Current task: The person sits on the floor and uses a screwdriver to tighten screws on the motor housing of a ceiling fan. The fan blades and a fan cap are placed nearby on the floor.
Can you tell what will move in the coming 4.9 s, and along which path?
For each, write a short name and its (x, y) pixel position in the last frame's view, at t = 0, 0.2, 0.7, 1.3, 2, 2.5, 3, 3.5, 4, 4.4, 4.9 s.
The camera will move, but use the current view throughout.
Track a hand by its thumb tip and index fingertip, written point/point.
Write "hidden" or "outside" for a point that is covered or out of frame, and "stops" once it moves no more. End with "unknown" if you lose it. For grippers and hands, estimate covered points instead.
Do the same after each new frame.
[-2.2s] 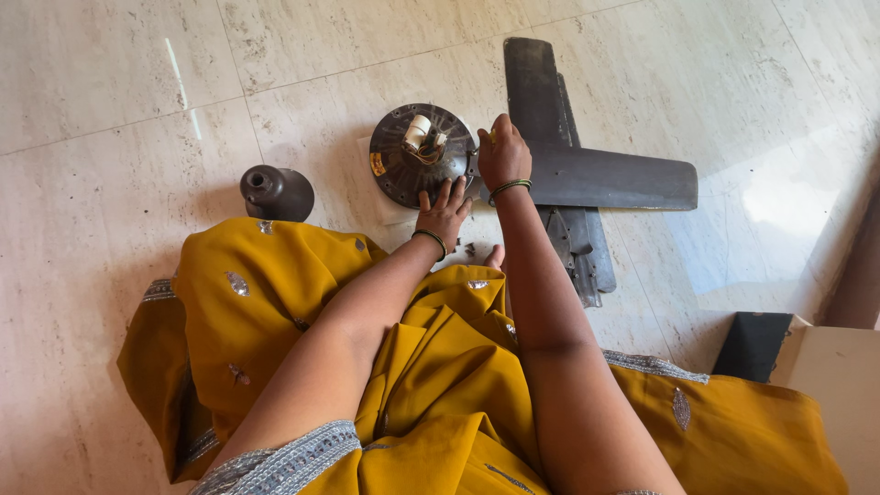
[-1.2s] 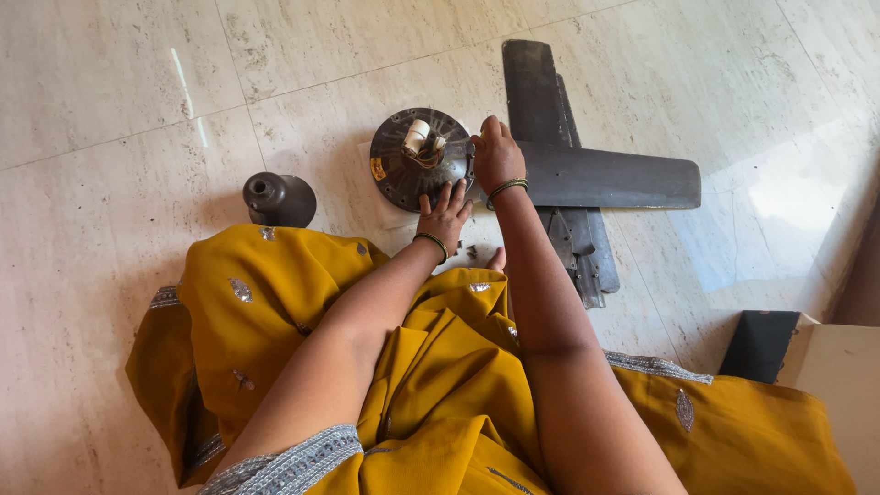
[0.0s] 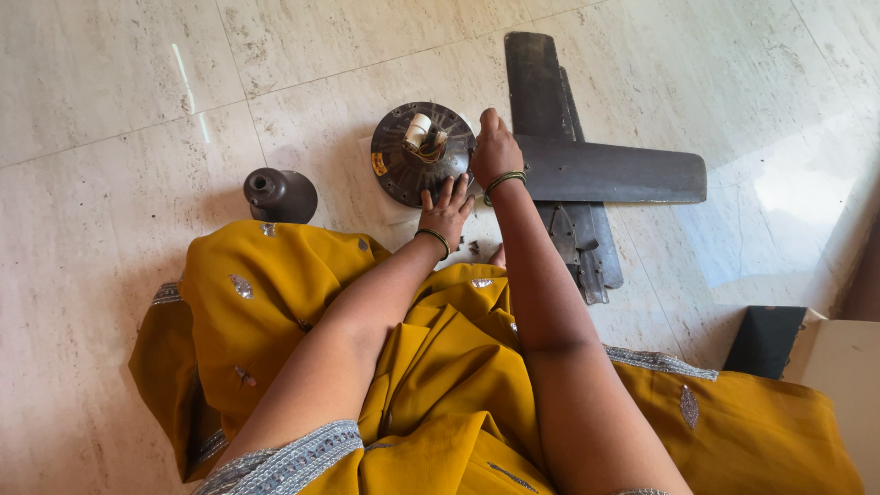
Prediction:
right hand: (482, 137)/(484, 125) (482, 135)/(495, 127) (485, 132)/(492, 121) (485, 134)/(482, 125) (492, 136)/(486, 122) (480, 132)/(491, 125) (480, 135)/(478, 117) (487, 132)/(491, 122) (495, 135)/(509, 131) (491, 136)/(487, 123) (490, 135)/(501, 129)

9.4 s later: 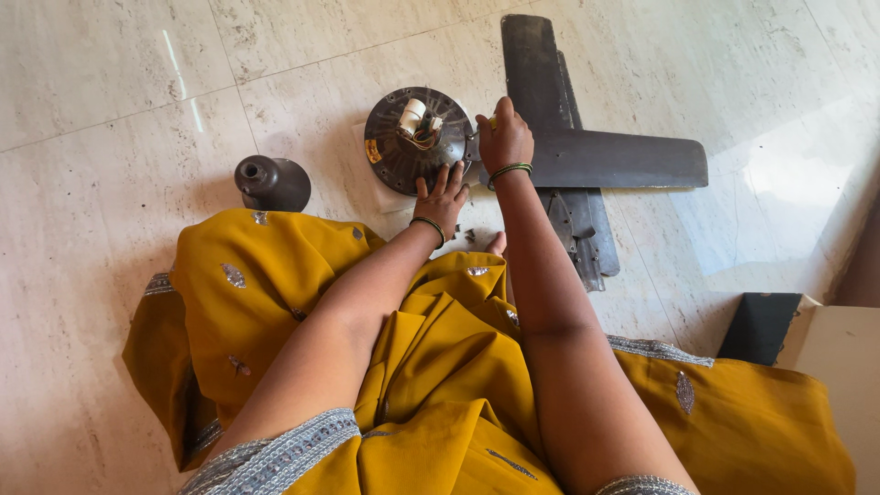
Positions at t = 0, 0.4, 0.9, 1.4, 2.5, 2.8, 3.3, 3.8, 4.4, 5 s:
yellow-handled screwdriver: (492, 122) (478, 122) hidden hidden hidden (478, 132) (526, 116) (538, 125) (527, 170) (466, 200)
left hand: (448, 209)/(466, 184) (447, 210)/(466, 185) (448, 211)/(467, 184) (445, 210)/(466, 185) (446, 210)/(468, 184) (458, 212)/(473, 188) (474, 236)/(481, 225) (473, 236)/(474, 235) (464, 208)/(465, 206) (468, 207)/(465, 190)
right hand: (479, 116)/(499, 115) (482, 119)/(482, 107) (484, 122)/(489, 115) (484, 122)/(489, 113) (486, 123)/(489, 111) (484, 127)/(488, 113) (531, 112)/(539, 100) (544, 119)/(554, 106) (530, 145)/(536, 136) (470, 207)/(467, 203)

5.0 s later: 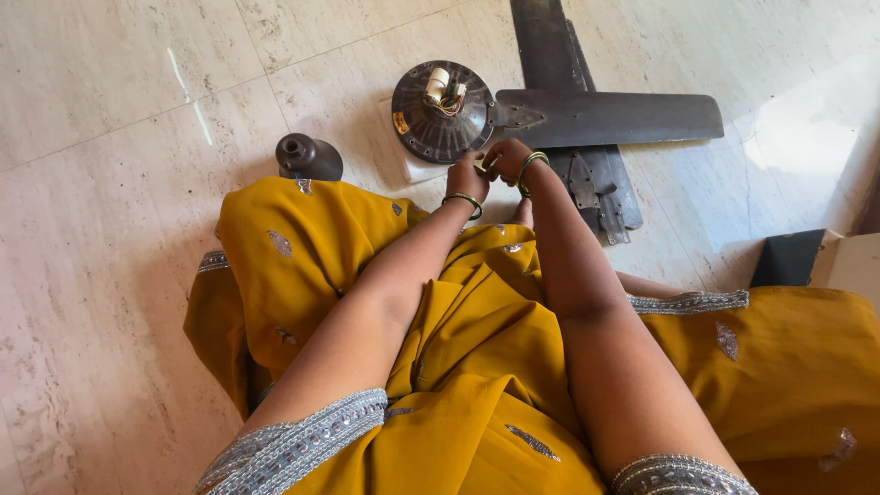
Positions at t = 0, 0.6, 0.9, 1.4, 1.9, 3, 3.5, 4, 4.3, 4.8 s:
yellow-handled screwdriver: (484, 166) (533, 169) (558, 171) (602, 173) (602, 170) (596, 132) hidden hidden hidden hidden
dark grey fan blade: (609, 118) (609, 118) (609, 118) (658, 106) (678, 107) (687, 89) stops
small dark screw: (480, 159) hidden hidden hidden hidden (563, 82) (545, 95) (545, 95) (545, 95) (546, 87)
left hand: (486, 171)/(483, 155) (526, 182)/(541, 184) (532, 185)/(554, 184) (504, 187)/(505, 177) (481, 188)/(497, 151) (481, 198)/(500, 143) (482, 192)/(496, 137) stops
right hand: (488, 173)/(485, 169) (542, 126)/(533, 128) (571, 117)/(565, 117) (571, 140)/(566, 135) (573, 133)/(576, 126) (563, 79)/(572, 75) (547, 99)/(550, 93) stops

